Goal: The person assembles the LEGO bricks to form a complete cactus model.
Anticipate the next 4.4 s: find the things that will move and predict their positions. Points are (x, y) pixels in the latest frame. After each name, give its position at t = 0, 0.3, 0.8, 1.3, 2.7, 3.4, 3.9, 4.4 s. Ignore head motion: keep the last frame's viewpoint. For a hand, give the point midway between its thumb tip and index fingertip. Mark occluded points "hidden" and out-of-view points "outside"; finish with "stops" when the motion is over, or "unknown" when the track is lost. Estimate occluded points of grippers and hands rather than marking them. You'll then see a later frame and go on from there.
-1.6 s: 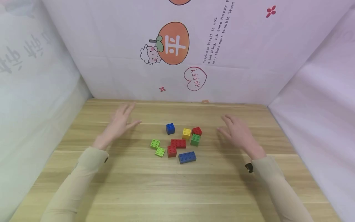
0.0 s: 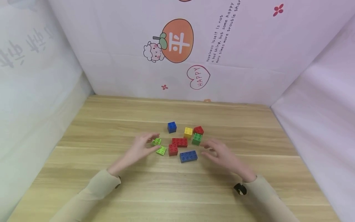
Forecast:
small red square brick: (173, 150) (173, 150) (173, 150) (174, 150) (174, 159) stops
left hand: (163, 141) (169, 145) (175, 147) (175, 148) (177, 158) stops
right hand: (204, 150) (201, 152) (198, 153) (196, 154) (193, 158) (194, 156) (193, 155) (188, 157)

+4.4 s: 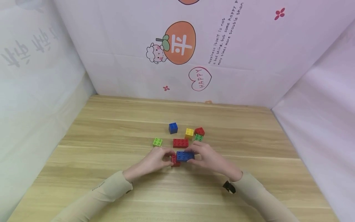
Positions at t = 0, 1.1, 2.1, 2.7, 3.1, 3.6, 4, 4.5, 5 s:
left hand: (178, 160) (178, 159) (180, 159) (179, 159) (178, 160) (179, 161) (174, 154) (165, 143) (159, 140)
right hand: (190, 157) (184, 158) (182, 159) (184, 157) (186, 158) stops

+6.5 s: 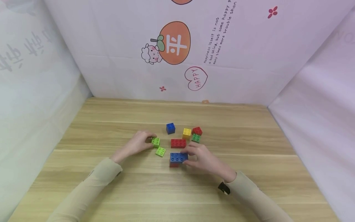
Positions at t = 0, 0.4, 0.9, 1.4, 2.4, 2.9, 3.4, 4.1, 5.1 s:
lime green square brick: (156, 142) (158, 141) (161, 144) (167, 148) (174, 155) stops
left hand: (159, 142) (161, 141) (164, 145) (170, 149) (178, 155) stops

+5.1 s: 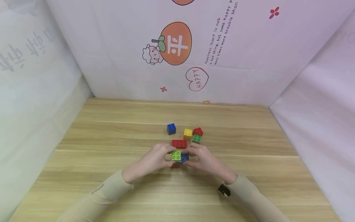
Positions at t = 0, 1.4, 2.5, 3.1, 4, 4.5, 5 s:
long red brick: (179, 144) (179, 144) (179, 144) (179, 144) (178, 144) (175, 142) (171, 141)
left hand: (180, 158) (180, 157) (176, 141) (179, 144) (178, 144) (175, 142) (171, 141)

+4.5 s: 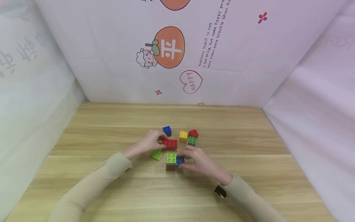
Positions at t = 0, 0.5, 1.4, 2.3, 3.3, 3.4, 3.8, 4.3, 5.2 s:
long red brick: (170, 144) (166, 143) (163, 144) (165, 149) (166, 155) stops
left hand: (170, 144) (166, 143) (163, 145) (165, 150) (166, 156) stops

